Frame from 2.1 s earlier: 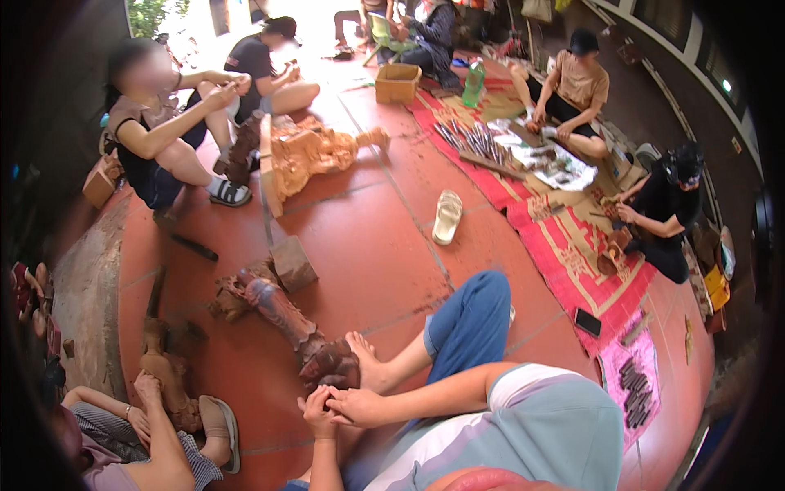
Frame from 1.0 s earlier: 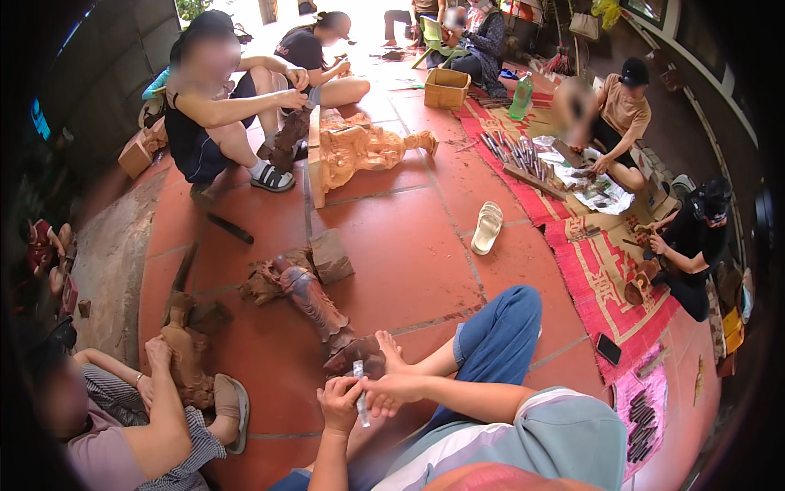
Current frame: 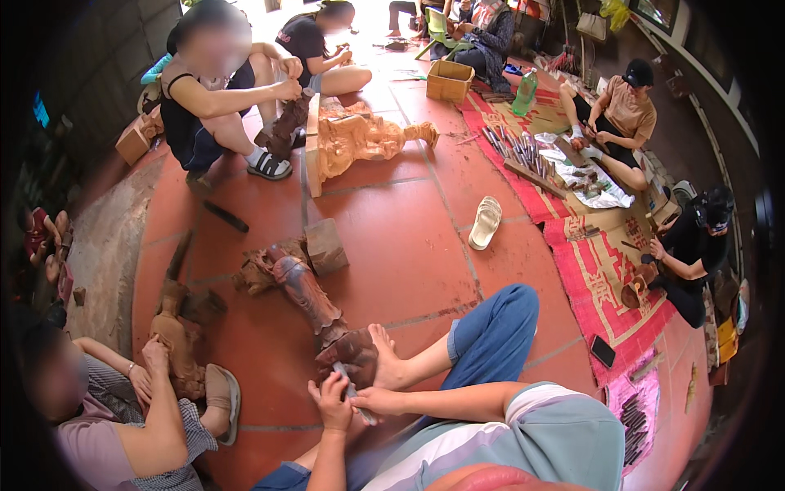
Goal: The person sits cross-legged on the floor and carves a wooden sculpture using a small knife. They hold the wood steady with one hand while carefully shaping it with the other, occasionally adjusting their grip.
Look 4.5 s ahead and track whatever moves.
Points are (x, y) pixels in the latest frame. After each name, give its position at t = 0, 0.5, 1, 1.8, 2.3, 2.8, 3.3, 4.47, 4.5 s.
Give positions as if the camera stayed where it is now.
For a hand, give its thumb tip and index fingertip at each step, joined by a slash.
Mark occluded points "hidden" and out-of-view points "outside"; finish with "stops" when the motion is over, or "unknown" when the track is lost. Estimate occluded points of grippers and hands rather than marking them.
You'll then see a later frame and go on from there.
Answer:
right hand: (346, 398)/(353, 410) (344, 393)/(348, 406) (344, 395)/(351, 412) (346, 392)/(355, 406) (345, 390)/(354, 404) (347, 393)/(357, 409) (345, 395)/(355, 409) (550, 194)/(541, 188) (571, 182)/(565, 173)

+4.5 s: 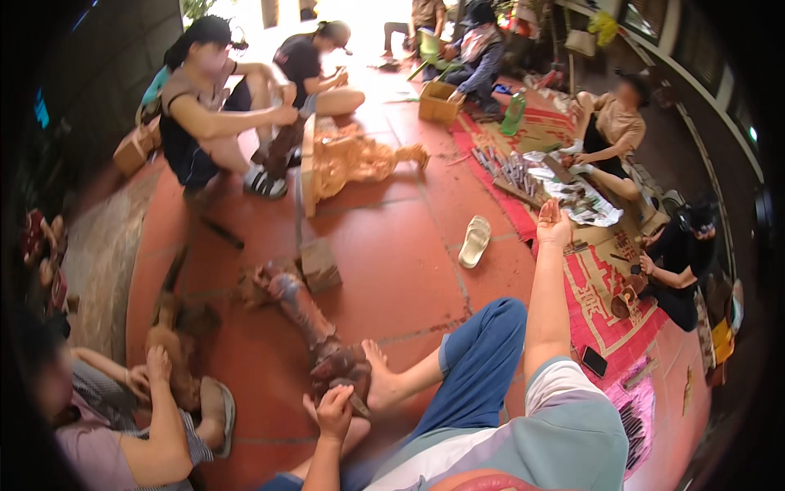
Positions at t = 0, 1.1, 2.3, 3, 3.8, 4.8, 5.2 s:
left hand: (345, 396)/(352, 390) (342, 404)/(342, 396) (350, 402)/(350, 392) (346, 404)/(346, 394) (338, 395)/(336, 385) (346, 404)/(346, 395) (346, 397)/(344, 386)
right hand: (561, 207)/(556, 198) (342, 402)/(341, 417) (354, 406)/(360, 418) (347, 408)/(353, 420) (338, 401)/(342, 408) (349, 406)/(354, 418) (349, 399)/(353, 413)

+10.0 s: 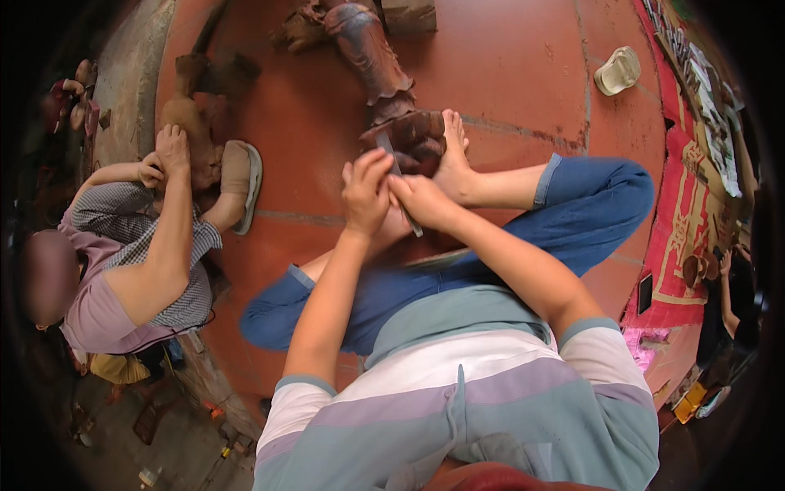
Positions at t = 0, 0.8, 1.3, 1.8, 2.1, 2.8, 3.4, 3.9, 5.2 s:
flat metal carving blade: (399, 184) (390, 187) (402, 195) (390, 185) (387, 184) (393, 187) (395, 183) (408, 186) (419, 167)
left hand: (389, 179)/(390, 159) (382, 181)/(381, 161) (395, 190)/(393, 170) (384, 179)/(381, 159) (382, 179)/(378, 157) (382, 180)/(382, 158) (386, 175)/(388, 153) (392, 176)/(403, 158) (408, 153)/(416, 133)
right hand: (390, 177)/(399, 206) (381, 185)/(394, 209) (392, 196)/(406, 214) (379, 183)/(389, 198) (377, 184)/(385, 198) (385, 186)/(396, 208) (387, 177)/(395, 202) (400, 180)/(403, 207) (413, 159)/(412, 191)

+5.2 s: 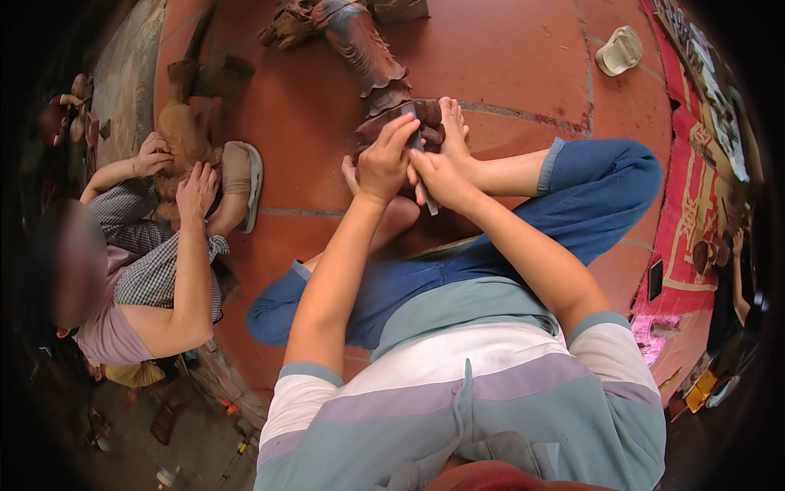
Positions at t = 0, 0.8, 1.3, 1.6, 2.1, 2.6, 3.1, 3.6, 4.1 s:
flat metal carving blade: (420, 158) (425, 186) (435, 164) (431, 174) (434, 180) (441, 153) (433, 153) (445, 141) (439, 157)
left hand: (407, 144)/(414, 124) (416, 171)/(422, 154) (424, 154)/(431, 136) (421, 166)/(430, 148) (423, 168)/(429, 156) (424, 140)/(425, 131) (418, 140)/(421, 126) (435, 154)/(456, 144) (431, 153)/(454, 135)
right hand: (412, 150)/(413, 183) (416, 175)/(420, 204) (427, 153)/(430, 185) (425, 166)/(428, 198) (424, 165)/(423, 196) (427, 160)/(428, 122) (418, 170)/(428, 127) (425, 125)/(430, 115) (433, 150)/(420, 138)

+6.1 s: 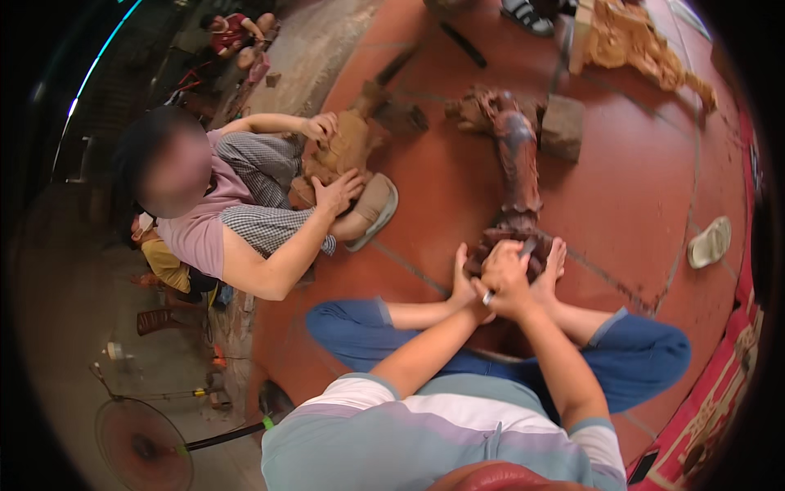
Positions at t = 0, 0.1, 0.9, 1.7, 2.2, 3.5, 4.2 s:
flat metal carving blade: (508, 270) (500, 276) (510, 267) (516, 262) (503, 267) (500, 291) (535, 269)
left hand: (474, 254)/(502, 246) (485, 256)/(506, 247) (491, 260)/(504, 247) (533, 246)/(501, 211) (525, 265)/(513, 237) (515, 280)/(510, 273) (528, 262)/(532, 250)
right hand: (472, 285)/(484, 286) (468, 292)/(481, 293) (480, 285)/(491, 286) (480, 281)/(489, 279) (474, 286)/(478, 284) (478, 305)/(488, 305) (530, 281)/(528, 267)

